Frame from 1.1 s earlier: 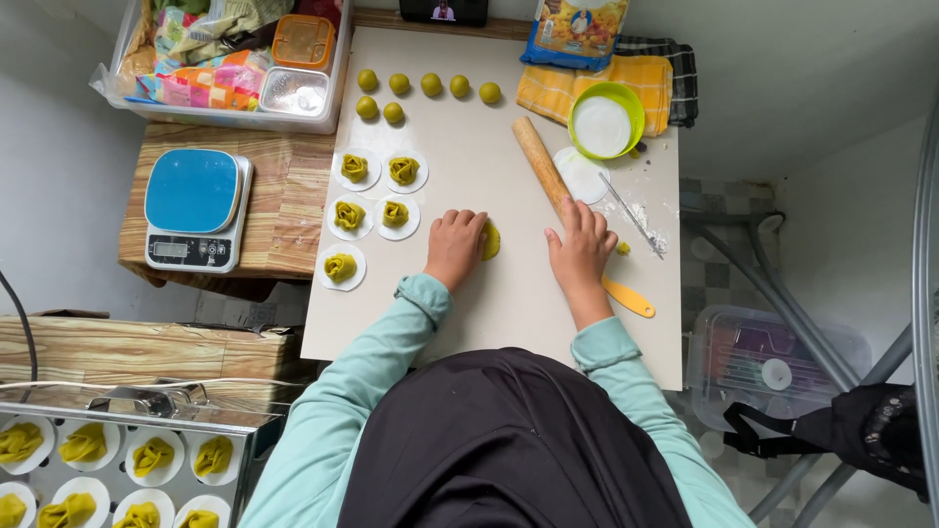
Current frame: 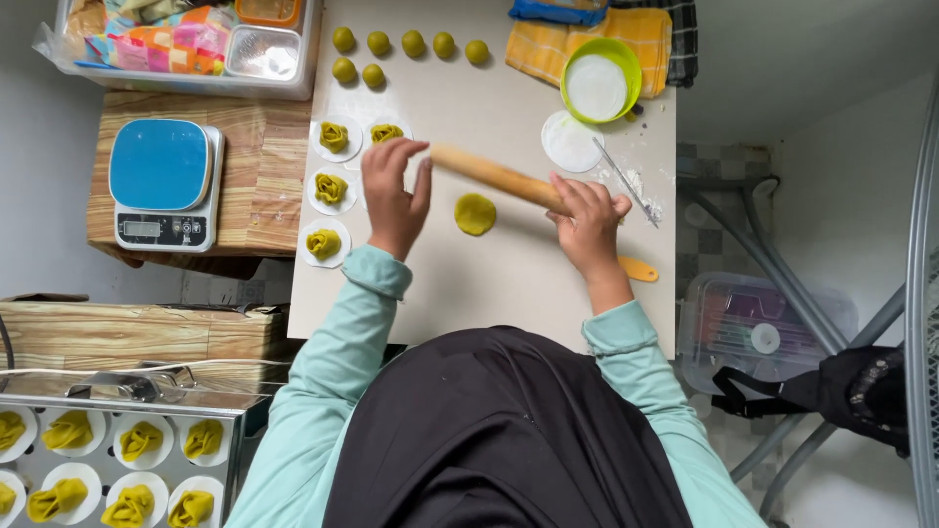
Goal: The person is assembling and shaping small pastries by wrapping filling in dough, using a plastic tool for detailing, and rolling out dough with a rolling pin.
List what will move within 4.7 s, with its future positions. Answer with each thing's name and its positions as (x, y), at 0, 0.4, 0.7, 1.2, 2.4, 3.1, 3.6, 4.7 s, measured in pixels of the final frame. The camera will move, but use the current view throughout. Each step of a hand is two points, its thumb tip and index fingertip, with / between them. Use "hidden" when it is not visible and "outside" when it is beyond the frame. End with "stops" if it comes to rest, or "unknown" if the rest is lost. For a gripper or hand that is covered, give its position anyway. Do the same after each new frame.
wooden rolling pin: (525, 186) (491, 224) (480, 224) (476, 202) (475, 203) (475, 191) (482, 221) (525, 214)
left hand: (425, 157)/(426, 145) (452, 185)/(437, 167) (449, 190)/(431, 169) (467, 173)/(432, 129) (458, 178)/(431, 139) (452, 159)/(427, 126) (461, 223)/(447, 189) (480, 186)/(471, 182)
right hand: (545, 212)/(551, 178) (515, 236)/(508, 209) (487, 227)/(513, 186) (485, 175)/(500, 139) (492, 180)/(510, 142) (493, 167)/(512, 126) (496, 233)/(509, 194) (547, 220)/(564, 210)

